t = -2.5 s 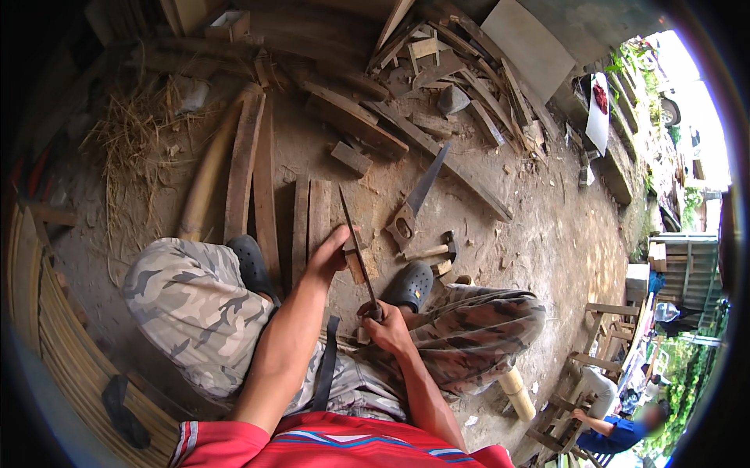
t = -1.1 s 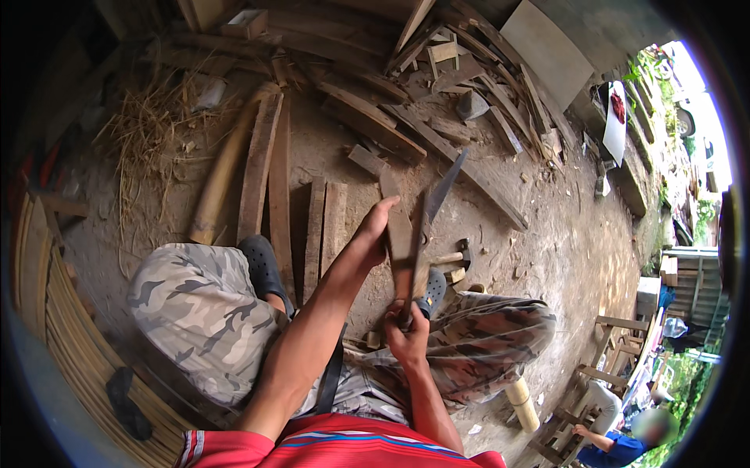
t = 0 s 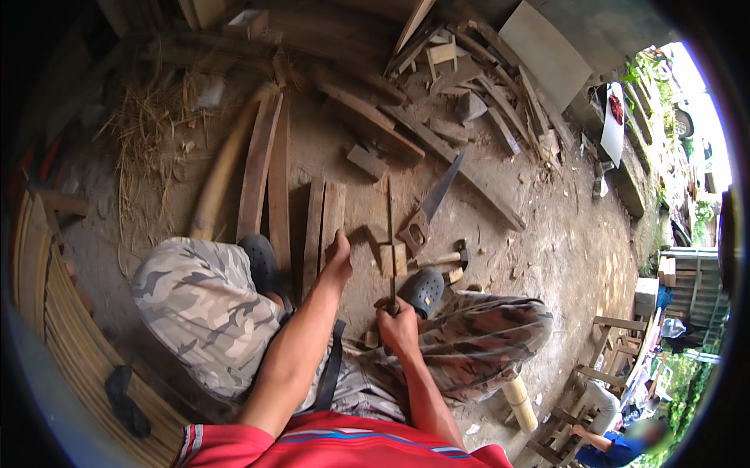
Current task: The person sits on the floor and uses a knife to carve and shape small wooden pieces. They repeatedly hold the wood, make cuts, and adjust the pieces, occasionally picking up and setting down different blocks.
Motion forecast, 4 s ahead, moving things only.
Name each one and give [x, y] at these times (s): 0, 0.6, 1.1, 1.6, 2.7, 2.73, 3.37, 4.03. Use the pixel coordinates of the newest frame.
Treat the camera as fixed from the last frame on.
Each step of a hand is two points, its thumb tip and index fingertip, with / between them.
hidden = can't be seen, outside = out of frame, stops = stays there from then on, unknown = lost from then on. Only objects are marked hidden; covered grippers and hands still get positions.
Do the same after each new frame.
machete with a wooden handle: [393, 257] [374, 280] [358, 276] [372, 250] [431, 202] [431, 203] [405, 202] [403, 198]
short wooden beam with a notched end: [387, 252] [380, 235] [366, 245] [370, 241] [337, 227] [336, 229] [344, 230] [349, 234]
left hand: [339, 226]/[341, 240] [377, 177]/[395, 203] [367, 194]/[380, 217] [357, 199]/[369, 212] [339, 188]/[367, 194] [341, 191]/[368, 198] [339, 223]/[366, 233] [317, 200]/[361, 223]
right hand: [380, 309]/[379, 307] [381, 317]/[379, 307] [372, 326]/[368, 316] [386, 318]/[382, 307] [376, 281]/[392, 269] [372, 282]/[388, 263] [362, 239]/[371, 234] [372, 242]/[374, 238]

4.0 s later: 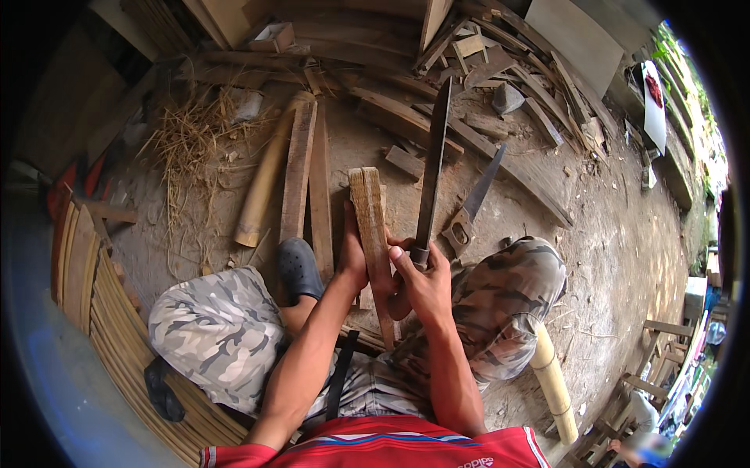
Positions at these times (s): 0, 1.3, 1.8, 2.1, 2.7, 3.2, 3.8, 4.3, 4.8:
machete with a wooden handle: [428, 199] [469, 207] [449, 237] [454, 240] [424, 239] [435, 246] [432, 243] [445, 240] [420, 241]
short wooden beam with a notched end: [374, 240] [416, 229] [412, 232] [414, 236] [410, 235] [418, 238] [415, 235] [409, 225] [413, 231]
left hand: [342, 206]/[389, 227] [379, 220]/[409, 229] [387, 214]/[408, 224] [388, 219]/[408, 227] [391, 218]/[409, 225] [401, 221]/[409, 230] [401, 220]/[413, 227] [395, 213]/[405, 218] [397, 216]/[407, 226]
right hand: [394, 248]/[399, 243] [401, 247]/[426, 233] [413, 285]/[415, 289] [416, 287]/[421, 298] [407, 286]/[409, 300] [410, 287]/[412, 302] [406, 287]/[408, 301] [417, 290]/[420, 306] [407, 286]/[412, 294]

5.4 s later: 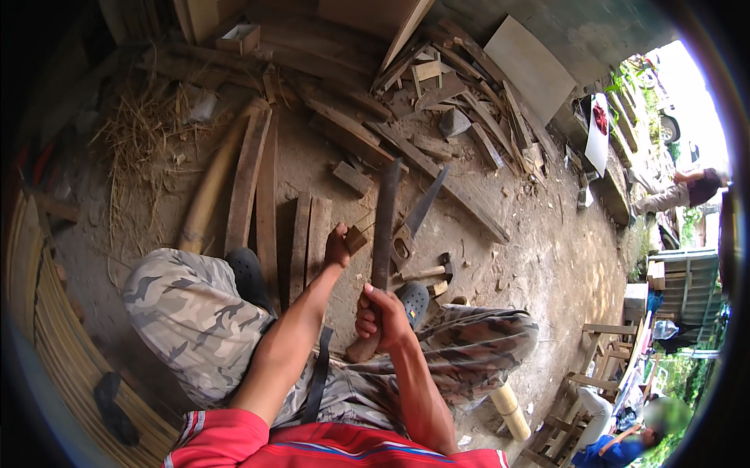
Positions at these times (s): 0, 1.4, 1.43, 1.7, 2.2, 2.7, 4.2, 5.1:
machete with a wooden handle: [382, 255] [448, 222] [443, 221] [393, 229] [399, 239] [392, 248] [389, 251] [434, 228]
short wooden beam with a notched end: [359, 235] [355, 240] [351, 240] [345, 236] [368, 244] [363, 249] [364, 249] [385, 248]
left hand: [339, 222]/[355, 222] [338, 210]/[352, 217] [333, 210]/[349, 213] [329, 210]/[346, 210] [349, 221]/[367, 234] [356, 233]/[367, 235] [360, 234]/[367, 233] [368, 238]/[376, 247]
right hand: [369, 285]/[369, 303] [419, 236]/[412, 243] [414, 241]/[409, 248] [388, 276]/[390, 286] [385, 282]/[387, 289] [384, 290]/[385, 296] [374, 285]/[367, 296] [392, 259]/[407, 258]

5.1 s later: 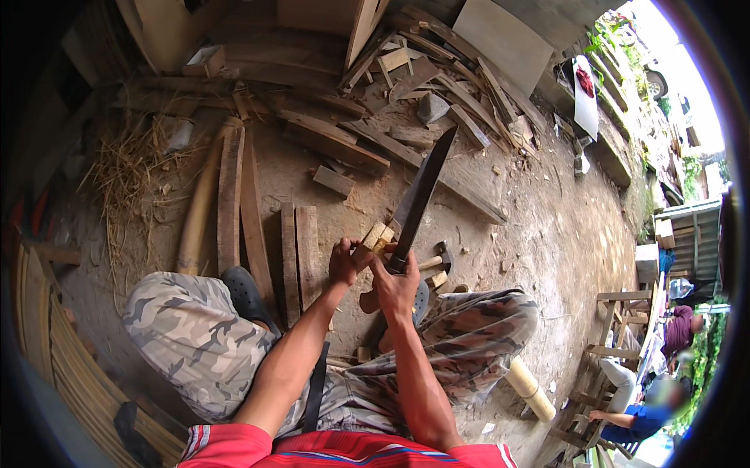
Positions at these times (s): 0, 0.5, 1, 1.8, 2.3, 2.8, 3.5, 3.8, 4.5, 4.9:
machete with a wooden handle: [414, 219] [400, 228] [384, 237] [373, 234] [367, 250] [371, 245] [372, 250] [380, 248] [383, 237] [408, 219]
short wooden beam with a notched end: [370, 246] [353, 251] [357, 258] [341, 253] [347, 260] [350, 258] [348, 257] [349, 257] [352, 246] [374, 254]
left hand: [354, 238]/[364, 245] [327, 237]/[349, 254] [331, 236]/[361, 244] [323, 237]/[338, 234] [330, 233]/[355, 239] [329, 234]/[355, 238] [330, 233]/[354, 238] [334, 238]/[345, 236] [327, 232]/[354, 232] [373, 251]/[365, 259]
right hand: [375, 257]/[391, 254] [383, 267]/[383, 271] [376, 280]/[375, 281] [369, 280]/[366, 286] [362, 280]/[358, 290] [362, 282]/[360, 287] [364, 280]/[358, 290] [370, 281]/[368, 284] [379, 282]/[381, 289] [379, 258]/[390, 251]

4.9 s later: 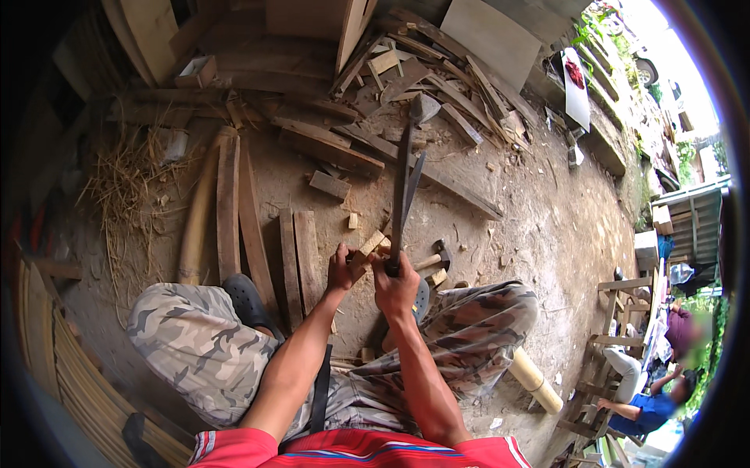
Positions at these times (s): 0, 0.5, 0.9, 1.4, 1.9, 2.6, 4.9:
machete with a wooden handle: [398, 216] [402, 231] [424, 244] [381, 226] [370, 234] [356, 249] [356, 258]
short wooden beam with a notched end: [368, 254] [370, 257] [339, 250] [346, 252] [342, 266] stops
left hand: [367, 251]/[359, 260] [331, 247]/[353, 252] [312, 245]/[331, 251] [343, 252]/[340, 243] [347, 264]/[345, 256] [349, 271]/[342, 260] [349, 271]/[342, 257]
right hand: [372, 257]/[383, 249] [374, 269]/[381, 265] [394, 259]/[403, 254] [360, 254]/[363, 245] [361, 282]/[364, 270] [348, 295]/[349, 294] [346, 290]/[350, 300]

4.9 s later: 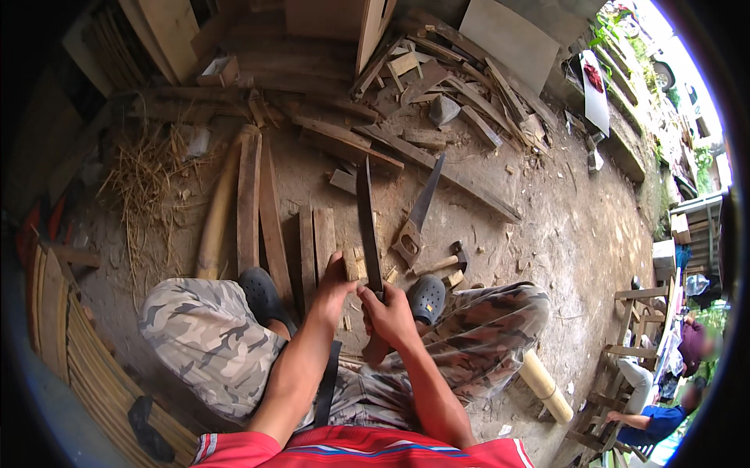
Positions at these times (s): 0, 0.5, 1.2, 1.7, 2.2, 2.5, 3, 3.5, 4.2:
machete with a wooden handle: [371, 255] [366, 253] [362, 229] [381, 229] [422, 250] [374, 242] [346, 258] [408, 230] [385, 237]
short wooden beam with a notched end: [355, 266] [350, 263] [342, 273] [353, 272] [329, 261] [327, 260] [343, 259] [352, 255] [305, 238]
left hand: [365, 268]/[358, 254] [359, 270]/[353, 253] [345, 256]/[351, 254] [358, 258]/[359, 258] [355, 272]/[352, 259] [338, 267]/[336, 252] [347, 254]/[346, 244] [353, 236]/[356, 226] [306, 219]/[278, 207]
right hand: [360, 287]/[364, 297] [360, 291]/[364, 293] [348, 263]/[346, 254] [368, 259]/[360, 260] [407, 251]/[402, 258] [366, 269]/[366, 268] [361, 298]/[368, 301] [390, 261]/[399, 269] [371, 255]/[374, 268]

